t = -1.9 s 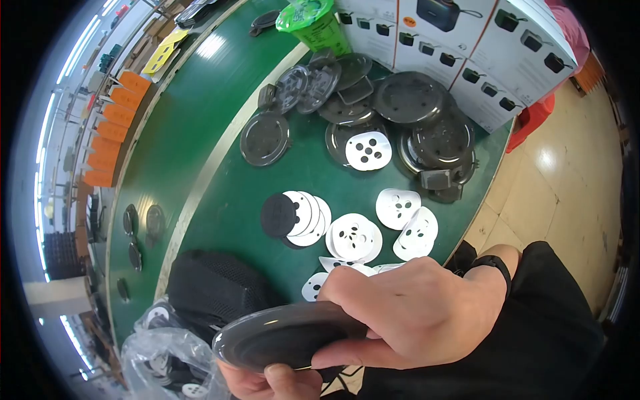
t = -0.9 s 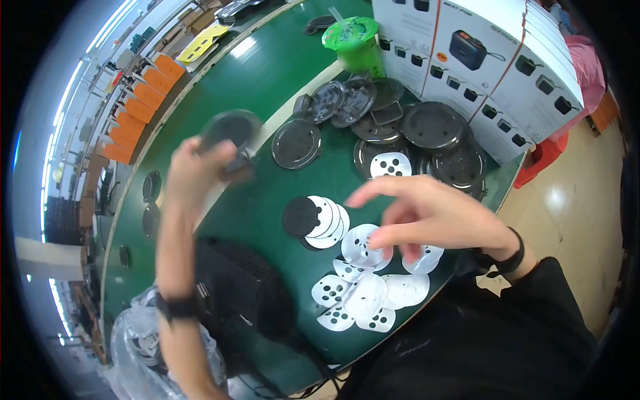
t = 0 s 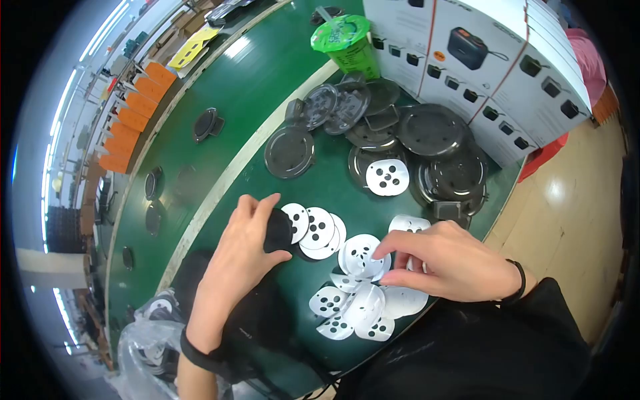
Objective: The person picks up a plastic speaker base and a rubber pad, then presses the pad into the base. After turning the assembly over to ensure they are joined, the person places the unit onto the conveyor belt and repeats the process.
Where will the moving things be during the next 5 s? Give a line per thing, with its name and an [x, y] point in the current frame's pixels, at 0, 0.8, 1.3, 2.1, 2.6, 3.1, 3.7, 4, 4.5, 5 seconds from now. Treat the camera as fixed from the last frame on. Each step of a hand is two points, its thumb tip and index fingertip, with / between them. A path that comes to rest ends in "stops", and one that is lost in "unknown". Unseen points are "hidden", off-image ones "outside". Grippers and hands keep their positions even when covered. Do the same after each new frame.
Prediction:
round black rubber pad: [277, 230] [377, 314] [379, 314] [373, 318] [373, 314] [371, 315] [357, 313] [366, 317] [266, 289] [356, 264]
left hand: [283, 253]/[277, 198] [388, 330]/[363, 283] [390, 355]/[345, 288] [371, 343]/[333, 272] [361, 338]/[329, 269] [346, 330]/[330, 271] [327, 308]/[312, 266] [396, 334]/[347, 280] [242, 294]/[275, 273] [329, 275]/[348, 243]
right hand: [391, 278]/[390, 256] [386, 343]/[387, 327] [382, 352]/[391, 345] [380, 359]/[384, 346] [379, 354]/[381, 340] [378, 351]/[384, 334] [375, 354]/[382, 335] [376, 353]/[389, 339] [411, 296]/[403, 293] [396, 265]/[388, 255]

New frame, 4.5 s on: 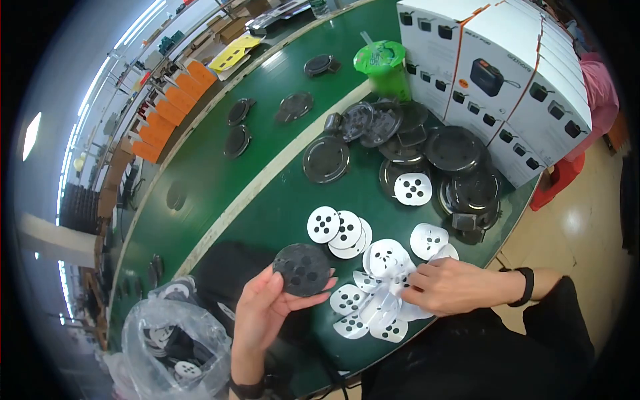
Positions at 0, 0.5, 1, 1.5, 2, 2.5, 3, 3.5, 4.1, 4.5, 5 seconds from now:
round black rubber pad: [302, 270] [387, 249] [433, 226] [462, 208] [391, 303] [403, 320] [408, 332] [415, 346] [415, 346] [396, 322] [378, 301]
smoky translucent plastic speaker base: [296, 106] [296, 106] [315, 89] [339, 129] [366, 268] [368, 297] [405, 317] [383, 296] [397, 324] [393, 306] [362, 275]
left hand: [279, 272]/[308, 260] [362, 258]/[378, 237] [321, 104]/[313, 90] [323, 210]/[322, 143] [370, 314]/[306, 258] [336, 349]/[318, 283] [323, 339]/[382, 296] [344, 339]/[359, 300] [291, 315]/[333, 292] [368, 344]/[380, 298] [346, 315]/[292, 277]
right hand: [427, 296]/[420, 292] [421, 250]/[415, 239] [425, 227]/[434, 208] [447, 230]/[446, 194] [379, 318]/[381, 289] [384, 327]/[382, 322] [384, 319]/[394, 334] [378, 326]/[388, 337] [376, 312]/[388, 338] [373, 295]/[388, 317] [371, 313]/[368, 293]

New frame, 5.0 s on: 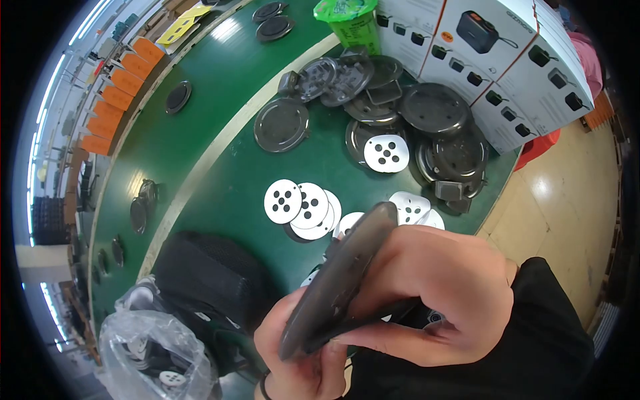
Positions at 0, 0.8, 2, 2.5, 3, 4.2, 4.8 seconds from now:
round black rubber pad: [365, 318] [343, 302] [282, 297] [313, 312] [338, 348] [303, 271] [319, 271]
smoky translucent plastic speaker base: [338, 280] [309, 262] [281, 284] [313, 301] [333, 341] [298, 267] [310, 267]
left hand: [321, 322]/[247, 282] [342, 316]/[265, 267] [244, 327]/[236, 279] [273, 340]/[259, 283] [339, 388]/[255, 356] [276, 338]/[264, 321] [304, 315]/[311, 314]
right hand: [356, 333]/[350, 311] [333, 318]/[344, 292] [323, 287]/[357, 245] [325, 316]/[329, 268] [377, 302]/[383, 309] [329, 320]/[304, 202] [345, 266]/[315, 187]

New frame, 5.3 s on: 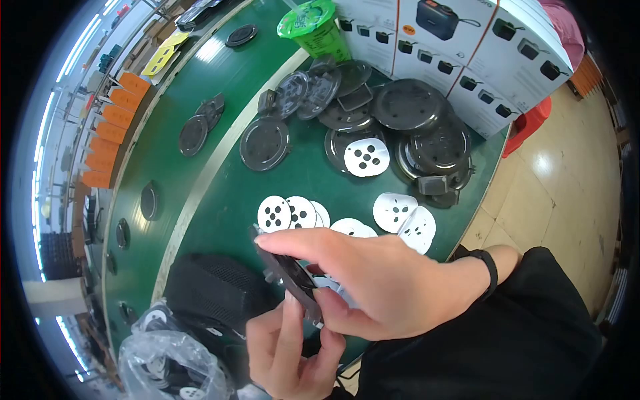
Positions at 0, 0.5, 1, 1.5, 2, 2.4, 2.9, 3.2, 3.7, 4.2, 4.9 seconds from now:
round black rubber pad: [297, 275] [310, 312] [310, 292] [365, 355] [315, 364] [366, 375] hidden hidden hidden [272, 288] [257, 291]
smoky translucent plastic speaker base: [287, 277] [303, 312] [291, 280] [282, 268] [336, 307] [338, 321] [344, 325] [353, 325] [327, 323] [267, 276] [249, 281]
left hand: [308, 312]/[303, 302] [309, 320]/[293, 284] [273, 309]/[286, 294] [251, 293]/[207, 267] [290, 330]/[249, 319] [314, 357]/[297, 309] [316, 349]/[306, 310] [317, 348]/[304, 313] [312, 355]/[296, 323] [252, 311]/[240, 273] [237, 301]/[237, 275]
right hand: [323, 305]/[270, 235] [325, 293]/[291, 260] [336, 290]/[292, 254] [384, 343]/[371, 351] [328, 338]/[330, 346] [342, 358]/[337, 376] [343, 357]/[347, 382] [332, 358]/[338, 378] [325, 331]/[309, 335] [310, 280]/[292, 240] [263, 281]/[273, 256]

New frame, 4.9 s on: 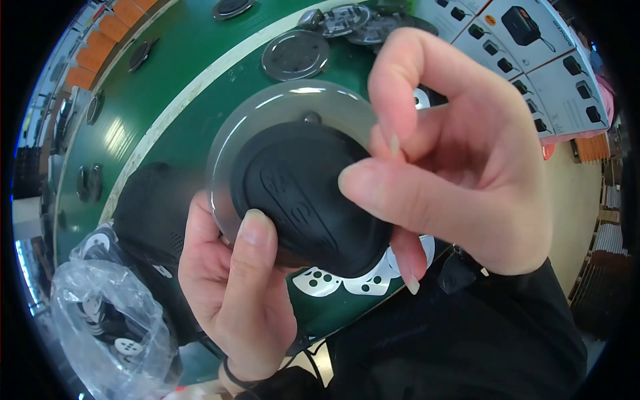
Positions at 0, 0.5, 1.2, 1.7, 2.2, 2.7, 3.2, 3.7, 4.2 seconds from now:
round black rubber pad: [310, 198] [336, 191] [431, 203] [460, 235] [529, 241] [520, 243] [508, 324] [590, 269] [263, 15]
smoky translucent plastic speaker base: [298, 175] [320, 176] [404, 180] [429, 210] [509, 219] [503, 225] [497, 325] [574, 262] [263, 18]
left hand: [249, 217]/[253, 173] [265, 222]/[257, 191] [170, 300]/[265, 222] [317, 299]/[260, 207] [331, 301]/[268, 211] [268, 315]/[295, 225] [412, 379]/[328, 268] [373, 399]/outside [230, 51]/[215, 67]
right hand: [351, 172]/[399, 125] [387, 180]/[418, 145] [426, 202]/[477, 138] [385, 267]/[434, 277] [375, 286]/[415, 249] [440, 233]/[413, 233] [443, 244]/[450, 217] [493, 233]/[521, 220] [461, 173]/[459, 136]

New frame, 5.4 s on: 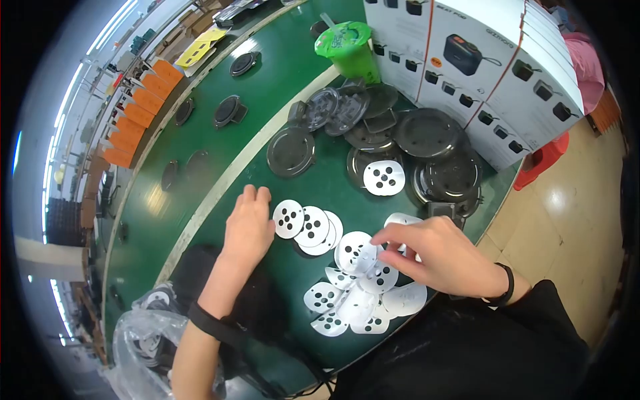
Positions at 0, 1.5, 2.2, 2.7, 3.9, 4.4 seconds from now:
round rubber pad with white backing: [288, 218] [331, 307] [332, 311] [330, 316] [336, 309] [345, 300]
left hand: [277, 226]/[268, 197] [325, 339]/[274, 272] [321, 345]/[291, 303] [324, 335]/[289, 292] [348, 336]/[324, 298] [339, 340]/[329, 304]
right hand: [388, 258]/[387, 244] [362, 322]/[379, 313] [337, 353]/[340, 343] [338, 359]/[348, 344] [351, 349]/[360, 338] [361, 339]/[371, 331]

